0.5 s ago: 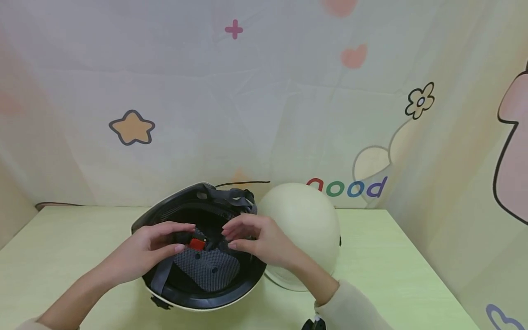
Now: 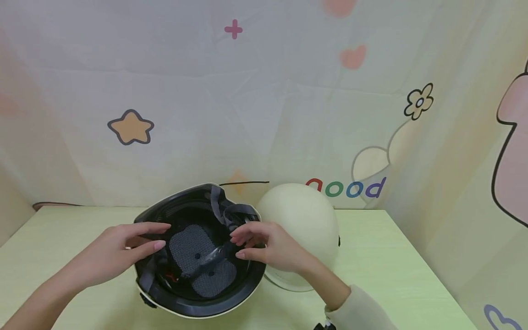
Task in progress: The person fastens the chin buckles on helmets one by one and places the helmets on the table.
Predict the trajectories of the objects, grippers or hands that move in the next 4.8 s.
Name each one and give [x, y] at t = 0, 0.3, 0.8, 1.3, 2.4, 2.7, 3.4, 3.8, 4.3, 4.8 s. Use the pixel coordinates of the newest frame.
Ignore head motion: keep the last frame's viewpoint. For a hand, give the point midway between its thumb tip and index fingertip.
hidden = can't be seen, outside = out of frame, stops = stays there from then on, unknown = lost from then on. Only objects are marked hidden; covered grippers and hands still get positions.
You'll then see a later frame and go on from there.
cream helmet with black lining: [200, 250] [200, 250] [200, 250] [201, 257] [200, 250] [193, 240] [186, 226] [187, 223] [188, 224] [192, 225]
left hand: [177, 232] [158, 231] [140, 246] [148, 256] [148, 247] [148, 236] [151, 227] [154, 228] stops
right hand: [239, 241] [237, 249] [212, 284] [211, 302] [209, 294] [205, 270] [219, 228] [221, 225] [224, 227] [231, 223]

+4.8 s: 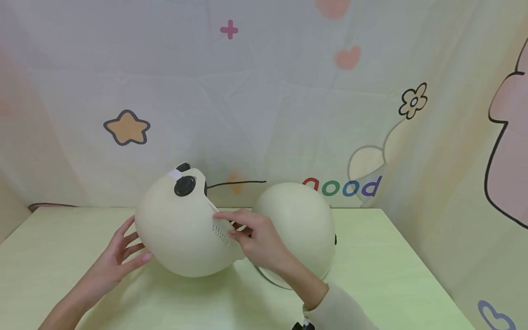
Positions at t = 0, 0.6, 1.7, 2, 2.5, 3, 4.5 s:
cream helmet with black lining: [188, 224] [196, 224] [191, 223] [188, 225] [189, 231] [187, 236] [189, 242]
left hand: [153, 228] [159, 226] [157, 218] [151, 220] [153, 221] [155, 218] [160, 228]
right hand: [228, 222] [239, 210] [246, 211] [243, 215] [242, 227] [239, 241] [240, 241]

